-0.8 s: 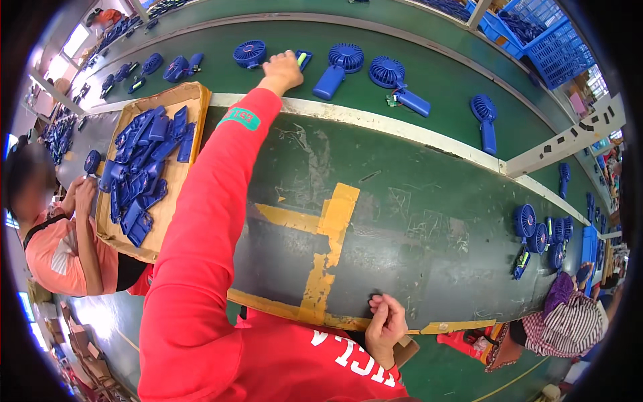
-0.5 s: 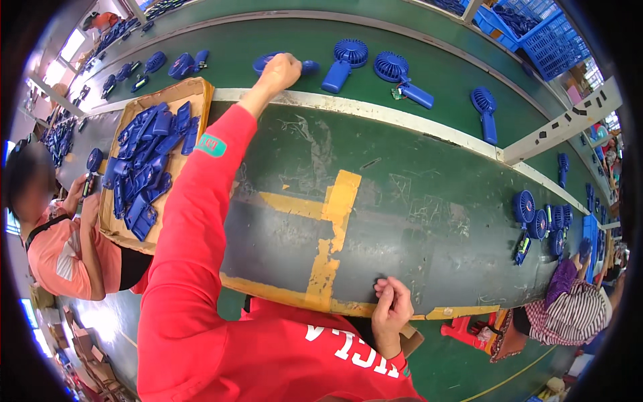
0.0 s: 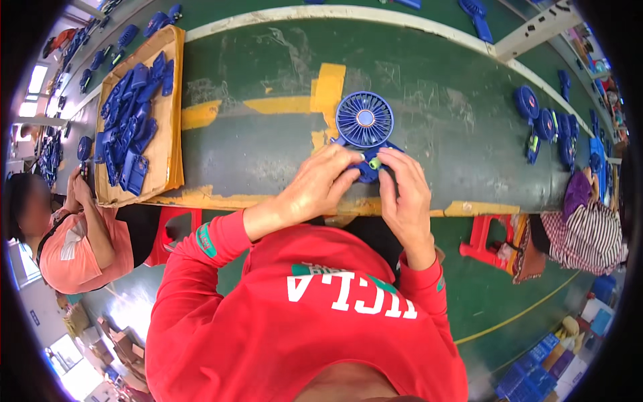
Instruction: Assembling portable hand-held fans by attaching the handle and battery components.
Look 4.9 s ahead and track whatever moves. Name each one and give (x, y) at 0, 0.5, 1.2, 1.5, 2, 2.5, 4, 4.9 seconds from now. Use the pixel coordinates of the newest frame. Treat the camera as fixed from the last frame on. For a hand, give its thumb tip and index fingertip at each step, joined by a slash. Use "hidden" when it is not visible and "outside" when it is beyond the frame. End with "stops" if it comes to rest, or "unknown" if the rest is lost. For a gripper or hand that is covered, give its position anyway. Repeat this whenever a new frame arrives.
blue hand-held fan with open handle and green battery: (365, 133) (362, 145) (354, 145) (376, 168) (369, 165) (378, 155) (373, 155) (371, 153)
left hand: (354, 175)/(360, 159) (362, 139)/(341, 93) (359, 140)/(353, 107) (395, 169)/(382, 130) unknown
right hand: (390, 173)/(388, 156) (384, 191)/(382, 167) (391, 188)/(382, 178) (379, 191)/(358, 193) (369, 195)/(359, 196) (377, 188)/(367, 182) (387, 175)/(365, 174) (369, 192)/(364, 176)

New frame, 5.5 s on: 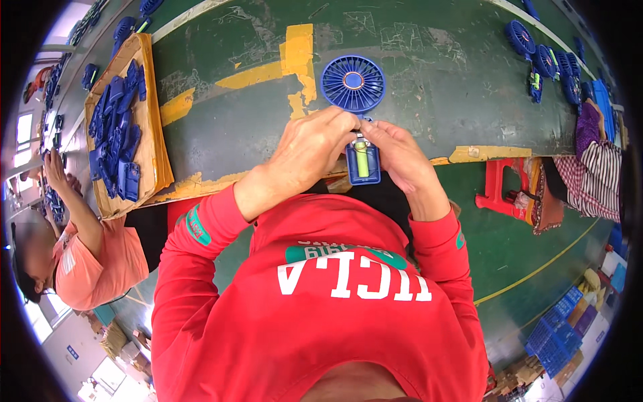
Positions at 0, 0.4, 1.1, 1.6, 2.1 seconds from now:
blue hand-held fan with open handle and green battery: (356, 104) (360, 103) (375, 100) (373, 89) (367, 92)
left hand: (348, 141)/(355, 127) (352, 155)/(347, 147) (349, 141)/(345, 131) (307, 136)/(305, 130) (126, 101)/(124, 102)
right hand: (365, 123)/(353, 128) (364, 121)/(354, 124) (375, 122)/(365, 120) (374, 111)/(364, 112) (369, 113)/(356, 113)

